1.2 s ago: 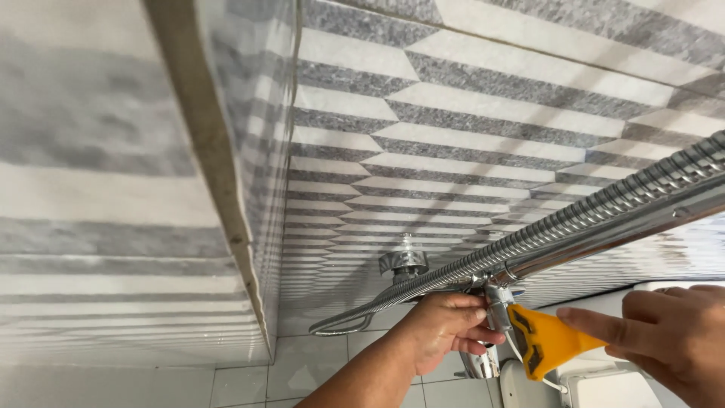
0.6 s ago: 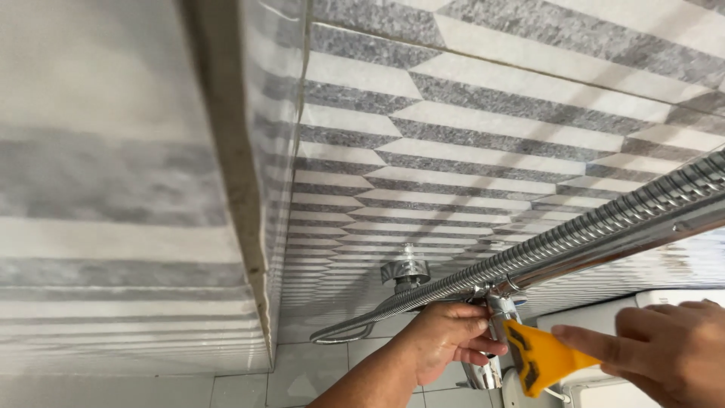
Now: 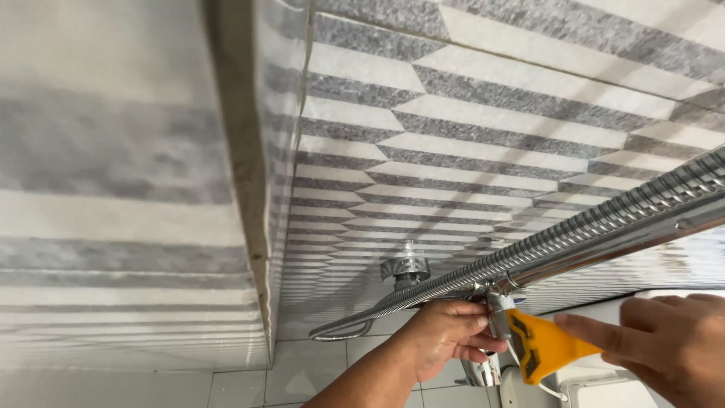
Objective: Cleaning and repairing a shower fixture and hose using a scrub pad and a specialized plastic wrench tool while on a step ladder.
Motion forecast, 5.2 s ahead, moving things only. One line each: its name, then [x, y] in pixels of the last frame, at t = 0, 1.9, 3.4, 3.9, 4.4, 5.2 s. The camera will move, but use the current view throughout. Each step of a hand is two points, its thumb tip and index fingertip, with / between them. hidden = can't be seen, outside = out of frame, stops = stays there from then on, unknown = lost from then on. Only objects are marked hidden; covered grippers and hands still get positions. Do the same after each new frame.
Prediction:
yellow plastic scraper: [548, 346] hidden [527, 323] [550, 379] outside outside
left hand: [482, 318]/[497, 317] [466, 317]/[479, 325] [449, 295]/[482, 290] [481, 312]/[485, 318] [475, 327]/[474, 326] [474, 327]/[474, 331]

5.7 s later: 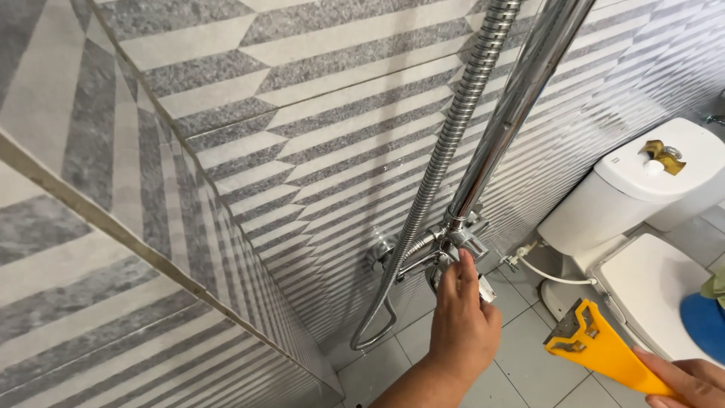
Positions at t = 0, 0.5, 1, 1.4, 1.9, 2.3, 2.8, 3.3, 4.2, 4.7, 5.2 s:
yellow plastic scraper: [603, 349] [601, 327] [520, 298] [498, 302] [495, 304] [486, 305] [487, 302] [489, 314] [487, 303] [486, 300] [481, 302]
left hand: [485, 302]/[460, 250] [488, 307]/[464, 253] [468, 302]/[463, 258] [468, 304]/[462, 259] [461, 305]/[461, 258] [458, 304]/[462, 255] [459, 304]/[464, 258] [462, 308]/[466, 262] [459, 301]/[458, 259] stops
right hand: [645, 390]/[642, 353] [637, 374]/[645, 341] [521, 346]/[528, 311] [494, 347]/[502, 313] [489, 354]/[492, 320] [482, 350]/[489, 318] [483, 348]/[490, 316] [487, 359]/[495, 324] [483, 344]/[491, 316] [489, 344]/[490, 315] [482, 345]/[490, 311]

